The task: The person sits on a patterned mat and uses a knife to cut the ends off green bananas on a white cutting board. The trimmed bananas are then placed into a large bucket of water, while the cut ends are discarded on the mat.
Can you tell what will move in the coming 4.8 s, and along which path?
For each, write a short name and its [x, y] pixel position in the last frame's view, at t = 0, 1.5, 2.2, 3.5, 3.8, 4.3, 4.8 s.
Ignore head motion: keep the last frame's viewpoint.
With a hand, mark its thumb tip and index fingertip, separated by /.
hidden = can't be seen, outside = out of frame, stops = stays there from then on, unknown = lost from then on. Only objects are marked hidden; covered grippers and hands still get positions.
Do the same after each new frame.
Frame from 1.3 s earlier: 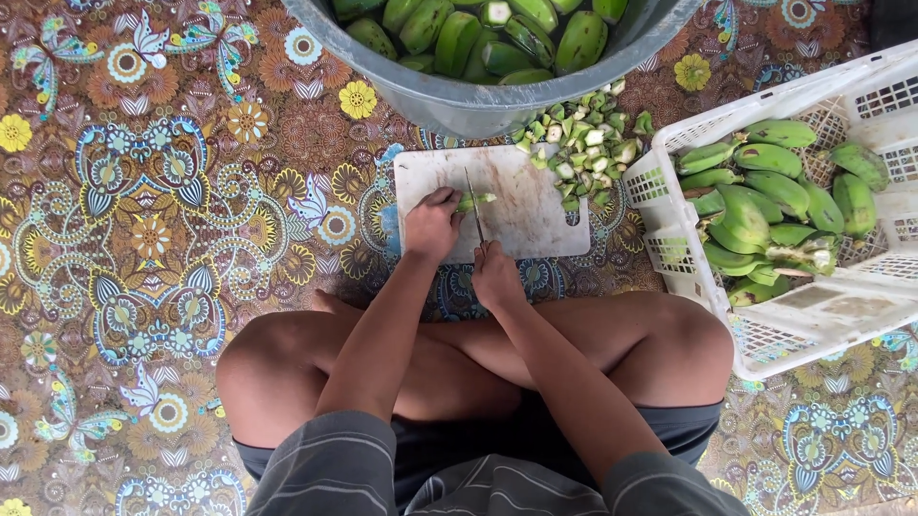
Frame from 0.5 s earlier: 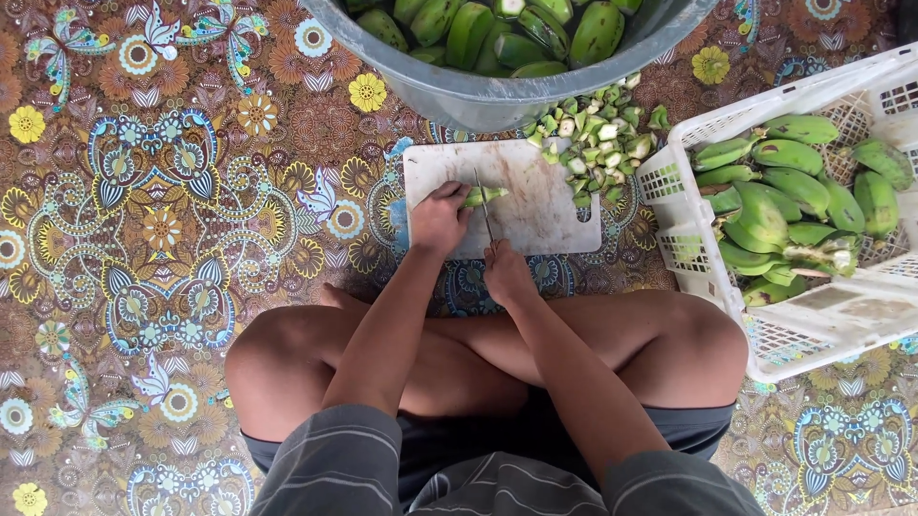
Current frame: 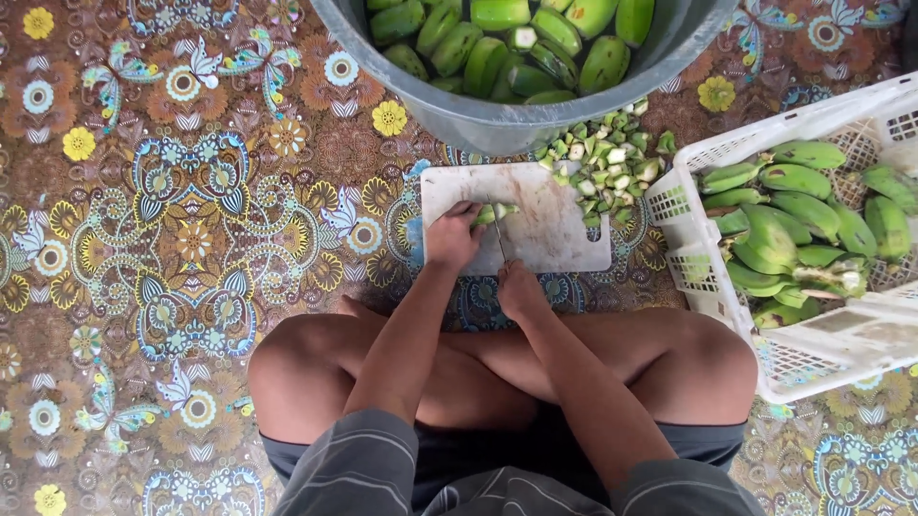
green banana: [480, 216] [460, 205] [475, 218] stops
left hand: [482, 230]/[481, 207] [462, 219]/[453, 198] [475, 233]/[473, 211] stops

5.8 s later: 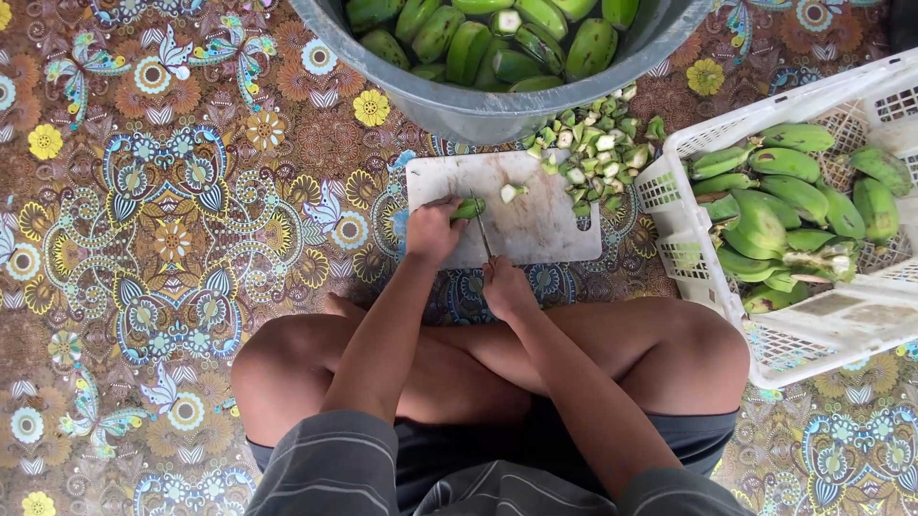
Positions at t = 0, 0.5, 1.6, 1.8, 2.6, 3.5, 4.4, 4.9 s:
knife with wooden handle: [482, 229] [481, 220] outside outside outside outside [874, 202] [864, 198]
green banana: [465, 209] [468, 214] [532, 72] outside [461, 31] hidden hidden hidden
left hand: [463, 223]/[459, 201] [467, 229]/[462, 208] [538, 107]/[554, 25] [509, 0]/outside [475, 36]/[470, 29] [471, 38]/[464, 38] [767, 265]/[802, 240] [753, 274]/[752, 247]
right hand: [489, 262]/[493, 275] [484, 247]/[487, 260] outside outside outside outside [836, 246]/[837, 259] [833, 248]/[839, 261]

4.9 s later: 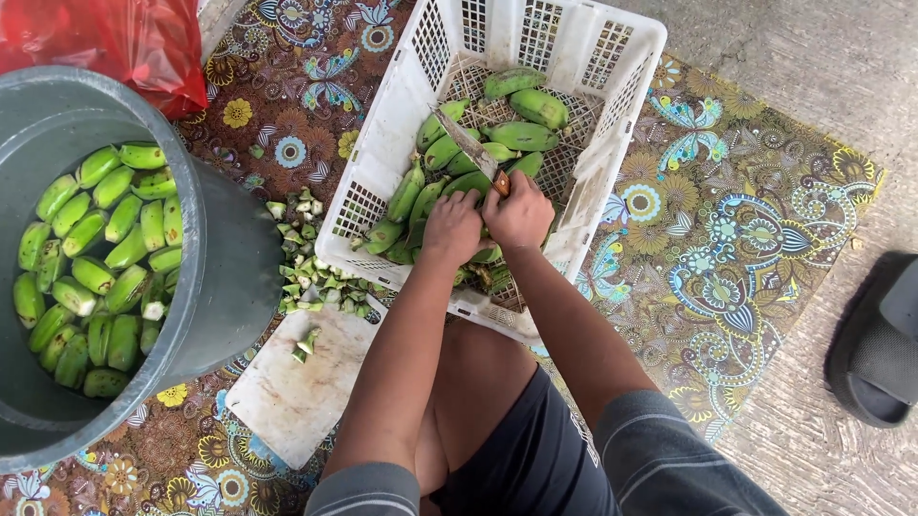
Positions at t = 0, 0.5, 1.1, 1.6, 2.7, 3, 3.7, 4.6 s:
knife with wooden handle: [470, 149] [462, 159] [460, 154] [421, 166] [325, 352] [334, 306] [333, 300] [334, 293]
green banana: [456, 247] [450, 258] [396, 269] [269, 439] [292, 428] [301, 432] [293, 421] [299, 413]
left hand: [493, 242]/[475, 224] [481, 234]/[469, 227] [419, 290]/[394, 261] [289, 443]/[271, 425] [303, 438]/[286, 421] [304, 447]/[291, 428] [304, 433]/[283, 417] [311, 427]/[289, 409]
right hand: [496, 192]/[510, 195] [483, 191]/[498, 191] [483, 190]/[497, 191] [442, 189]/[466, 195] [343, 373]/[355, 357] [354, 325]/[374, 306] [351, 326]/[368, 303] [350, 319]/[366, 298]

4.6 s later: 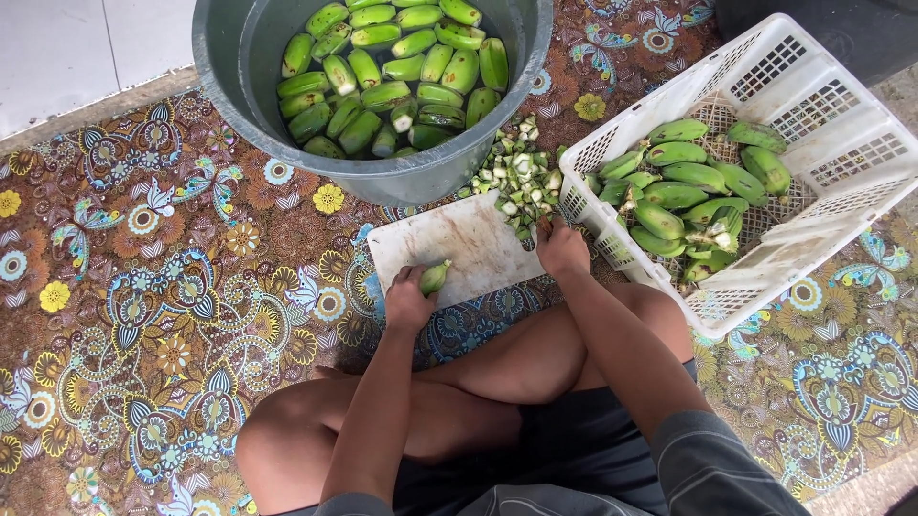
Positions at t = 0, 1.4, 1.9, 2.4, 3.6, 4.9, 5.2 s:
knife with wooden handle: [539, 201] [523, 194] [560, 208] [473, 228] [450, 252] stops
green banana: [432, 278] [433, 279] [433, 278] [436, 258] stops
left hand: [434, 295]/[425, 270] [435, 295]/[426, 271] [435, 294]/[427, 268] [431, 276]/[429, 253] [437, 271]/[434, 251] stops
right hand: [542, 228]/[555, 222] [532, 224]/[529, 230] [565, 238]/[579, 238] [476, 260]/[489, 260] [463, 285]/[470, 287] stops

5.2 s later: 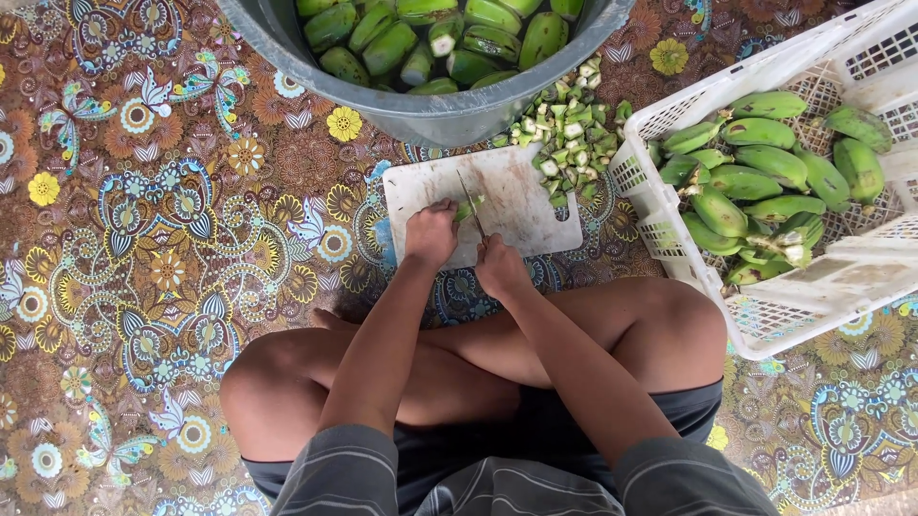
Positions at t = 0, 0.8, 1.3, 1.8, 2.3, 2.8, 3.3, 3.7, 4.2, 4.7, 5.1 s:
knife with wooden handle: [472, 206] [471, 209] [470, 210] [472, 221] [476, 226] [477, 224] [469, 221] [516, 198] [489, 199] [475, 203] [478, 201]
left hand: [455, 223]/[456, 206] [454, 223]/[454, 205] [453, 224]/[454, 206] [452, 225]/[453, 206] [452, 221]/[451, 203] [448, 214]/[445, 199] [444, 217]/[437, 203] [429, 200]/[397, 212] [456, 223]/[455, 201] [458, 225]/[455, 200] [459, 217]/[460, 200]
right hand: [485, 242]/[490, 248] [483, 239]/[486, 249] [483, 240]/[482, 253] [482, 249]/[485, 259] [489, 255]/[495, 259] [491, 250]/[496, 259] [477, 252]/[490, 241] [515, 218]/[526, 218] [497, 240]/[501, 240] [487, 245]/[495, 247] [491, 242]/[496, 246]

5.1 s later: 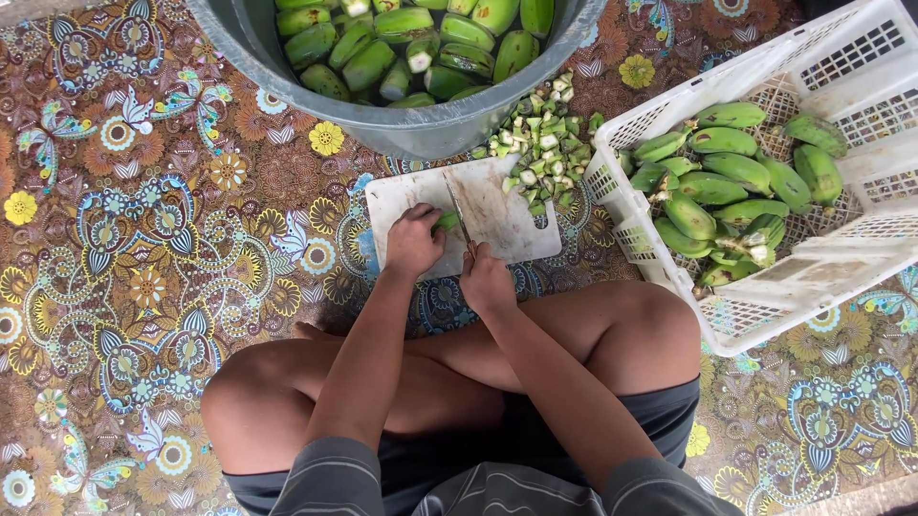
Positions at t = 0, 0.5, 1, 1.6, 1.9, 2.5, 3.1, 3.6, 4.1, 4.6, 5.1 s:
knife with wooden handle: [458, 214] [455, 223] [456, 221] [456, 224] [456, 223] [456, 225] [453, 221] [450, 220] [458, 234] [508, 200] [634, 102]
green banana: [443, 221] [442, 223] [441, 222] [442, 221] [442, 222] [441, 222] [442, 224] [441, 220] [438, 220] [433, 222] [464, 141]
left hand: [440, 230]/[441, 213] [442, 237]/[438, 216] [441, 238]/[440, 214] [440, 237]/[439, 214] [441, 237]/[439, 214] [439, 234]/[437, 213] [443, 237]/[439, 216] [440, 233]/[436, 213] [438, 232]/[432, 212] [440, 233]/[427, 210] [456, 164]/[443, 86]
right hand: [471, 253]/[477, 258] [467, 260]/[472, 265] [467, 259]/[471, 268] [468, 261]/[471, 270] [470, 257]/[475, 266] [472, 259]/[477, 268] [468, 251]/[474, 260] [464, 251]/[472, 253] [477, 266]/[483, 264] [497, 228]/[507, 239] [573, 152]/[584, 159]

